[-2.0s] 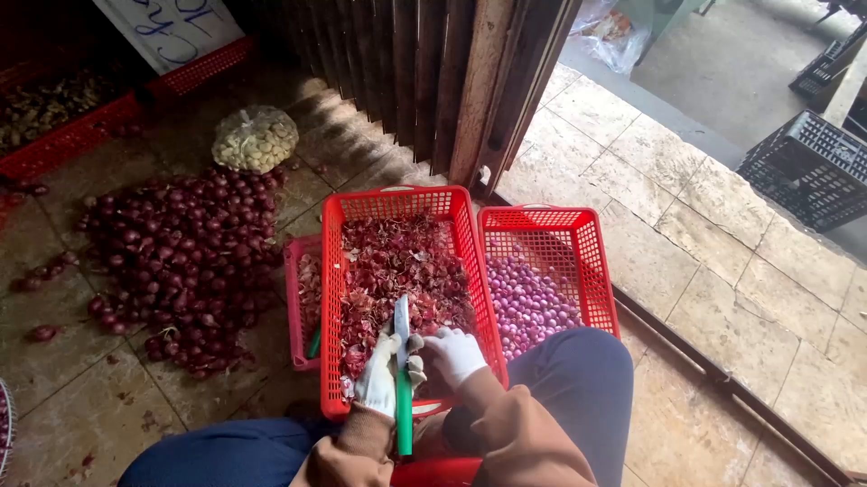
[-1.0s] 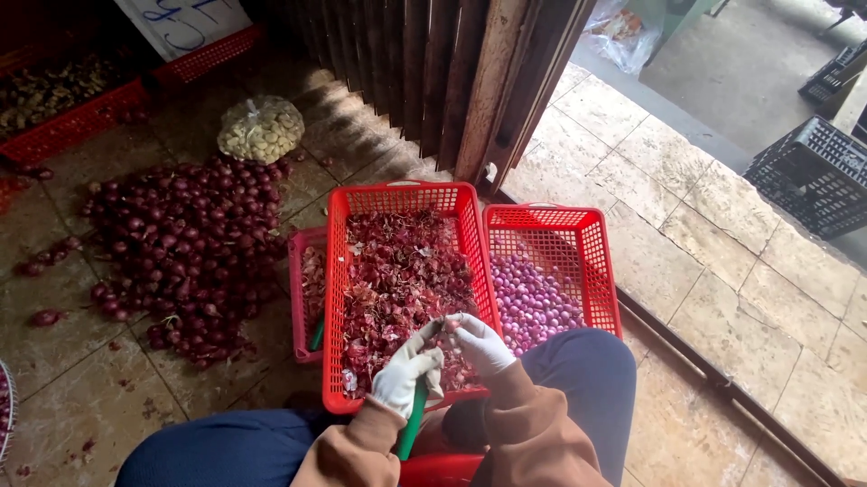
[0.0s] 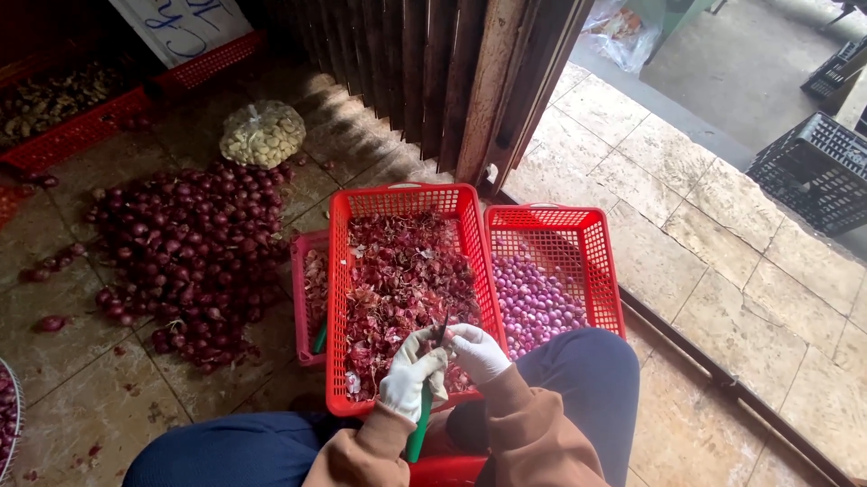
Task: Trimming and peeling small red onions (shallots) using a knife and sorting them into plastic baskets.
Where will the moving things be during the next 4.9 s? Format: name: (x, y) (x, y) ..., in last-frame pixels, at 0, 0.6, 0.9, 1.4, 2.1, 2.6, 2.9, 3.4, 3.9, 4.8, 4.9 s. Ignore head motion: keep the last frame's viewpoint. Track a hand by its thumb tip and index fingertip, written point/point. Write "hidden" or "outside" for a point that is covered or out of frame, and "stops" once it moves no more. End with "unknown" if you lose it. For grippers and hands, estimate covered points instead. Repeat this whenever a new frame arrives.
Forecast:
left hand: (443, 352)/(445, 333) (432, 345)/(433, 325) (451, 361)/(445, 318) (427, 340)/(429, 331) (446, 354)/(443, 324) (433, 345)/(426, 313) (449, 360)/(444, 320) (444, 353)/(442, 326) (442, 353)/(443, 322) (442, 353)/(440, 320) (448, 358)/(447, 319)
right hand: (452, 339)/(446, 332) (448, 335)/(442, 326) (453, 334)/(447, 320) (446, 344)/(440, 329) (451, 335)/(444, 321) (452, 335)/(447, 312) (455, 333)/(450, 304) (448, 338)/(452, 306) (448, 334)/(458, 299) (453, 336)/(446, 319) (456, 333)/(452, 320)

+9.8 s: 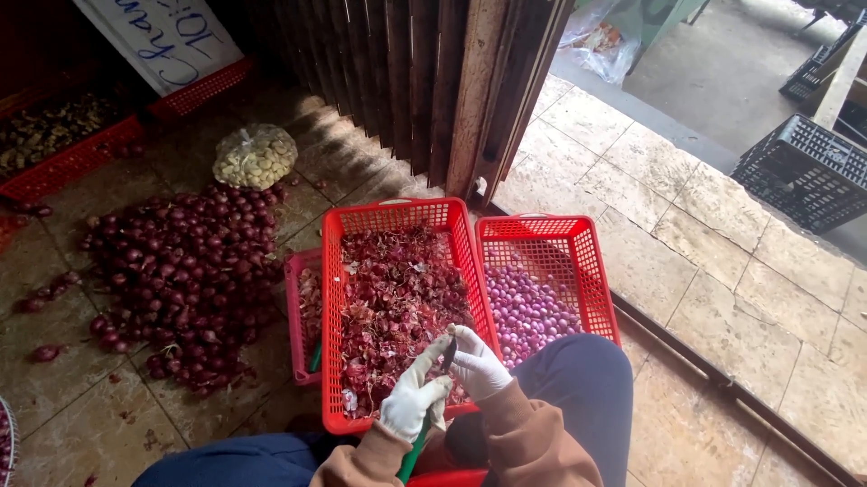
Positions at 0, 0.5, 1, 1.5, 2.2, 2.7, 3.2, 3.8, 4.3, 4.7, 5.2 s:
green-handled knife: (429, 407) (423, 401) (418, 399) (396, 379) (424, 396) (420, 399) (422, 396) (423, 393) (429, 399) stops
small red shallot: hidden hidden hidden (439, 350) (444, 341) (439, 345) (438, 344) (441, 348) (448, 342) (453, 342) (452, 337)
left hand: (446, 381)/(446, 338) (439, 369)/(436, 331) (425, 367)/(418, 325) (394, 354)/(386, 331) (440, 368)/(437, 332) (433, 361)/(436, 341) (433, 363)/(431, 337) (437, 364)/(437, 342) (447, 372)/(443, 335) stops
right hand: (451, 353)/(450, 330) (457, 347)/(447, 333) (495, 330)/(481, 311) (445, 356)/(443, 356) (448, 342)/(443, 336) (444, 348)/(437, 342) (442, 349)/(437, 332) (442, 353)/(443, 341) (451, 344)/(450, 330) (453, 344)/(448, 330) (450, 345)/(452, 316)

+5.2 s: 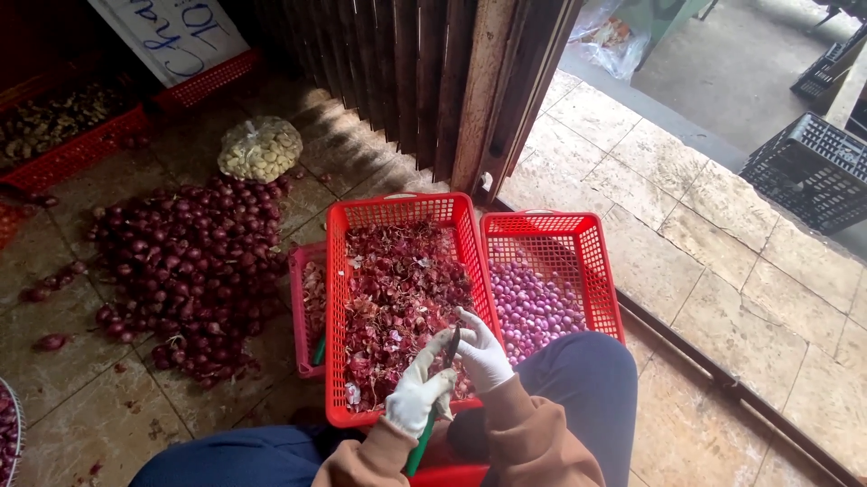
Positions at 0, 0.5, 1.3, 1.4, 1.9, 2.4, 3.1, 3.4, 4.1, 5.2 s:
green-handled knife: (435, 398) (425, 398) (425, 401) (423, 398) (430, 397) (428, 396) (424, 399) (422, 396) (420, 394) (388, 378)
left hand: (451, 373)/(449, 331) (441, 366)/(439, 328) (442, 368)/(446, 331) (438, 366)/(437, 328) (447, 371)/(447, 331) (445, 369)/(445, 331) (438, 367)/(436, 329) (435, 364)/(430, 326) (432, 364)/(425, 325) (387, 344)/(373, 311)
right hand: (454, 341)/(456, 312) (453, 342)/(450, 315) (452, 342)/(455, 314) (453, 340)/(451, 314) (453, 341)/(453, 325) (453, 343)/(451, 328) (453, 341)/(447, 326) (455, 340)/(446, 326) (481, 324)/(471, 309) (398, 365)/(383, 337)

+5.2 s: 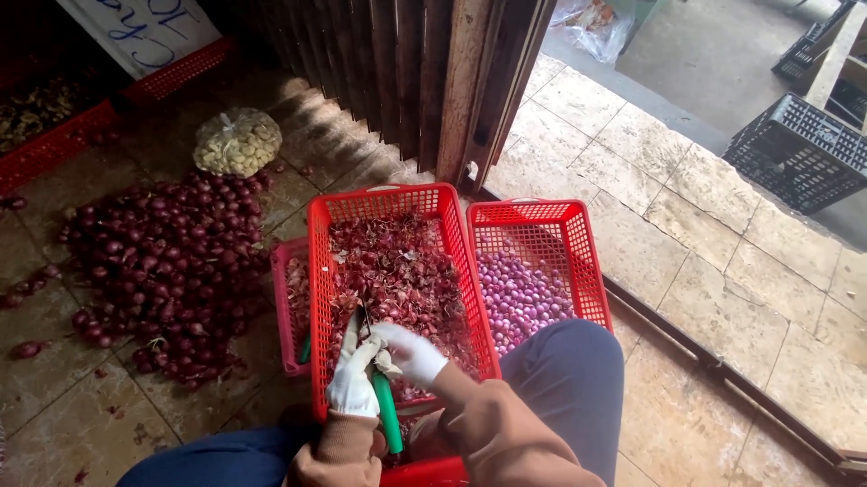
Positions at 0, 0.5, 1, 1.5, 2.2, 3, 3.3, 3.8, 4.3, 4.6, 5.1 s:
green-handled knife: (378, 375) (388, 378) (423, 395) (428, 395) (421, 394) (425, 397) (421, 394) (420, 389) (411, 393) (422, 395) (410, 387)
left hand: (377, 340)/(361, 308) (391, 342)/(378, 309) (438, 365)/(427, 321) (439, 366)/(428, 327) (429, 358)/(431, 324) (440, 365)/(432, 328) (429, 353)/(431, 337) (433, 353)/(433, 335) (423, 356)/(411, 318) (442, 363)/(436, 326) (413, 348)/(404, 320)
right hand: (389, 360)/(373, 333) (449, 317)/(443, 306) (444, 332)/(436, 318) (447, 333)/(449, 320) (442, 337)/(441, 324) (441, 338)/(437, 333) (434, 348)/(436, 342) (431, 345)/(429, 336) (446, 335)/(444, 322) (445, 336)/(443, 331) (442, 337)/(434, 321)

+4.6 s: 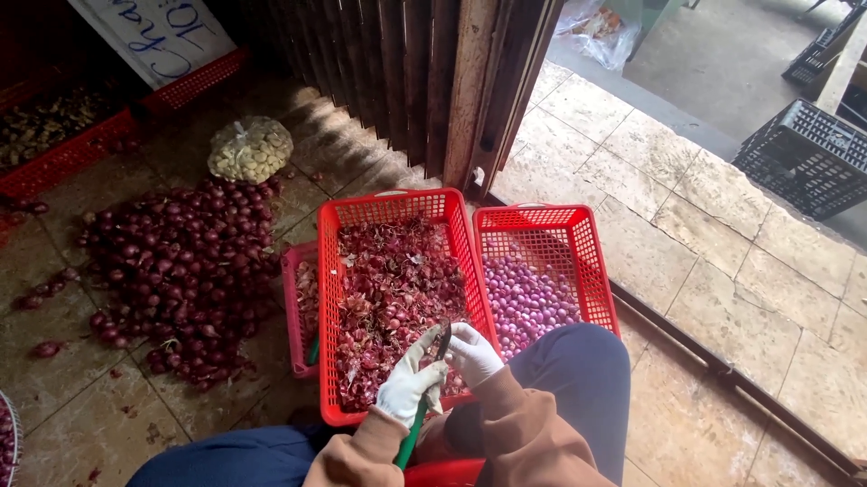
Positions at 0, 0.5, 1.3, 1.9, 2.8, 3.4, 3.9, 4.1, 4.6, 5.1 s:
left hand: (444, 363)/(438, 328) (416, 348)/(408, 321) (439, 361)/(437, 326) (435, 362)/(434, 326) (437, 366)/(432, 327) (441, 370)/(439, 327) (428, 364)/(435, 336) (438, 372)/(440, 329) (439, 372)/(435, 328) (426, 359)/(416, 322)
right hand: (447, 338)/(446, 332) (444, 339)/(437, 323) (445, 340)/(442, 334) (445, 338)/(445, 333) (447, 337)/(448, 336) (448, 336)/(448, 335) (448, 336)/(450, 336) (449, 336)/(451, 334) (448, 335)/(451, 324) (466, 331)/(457, 312)

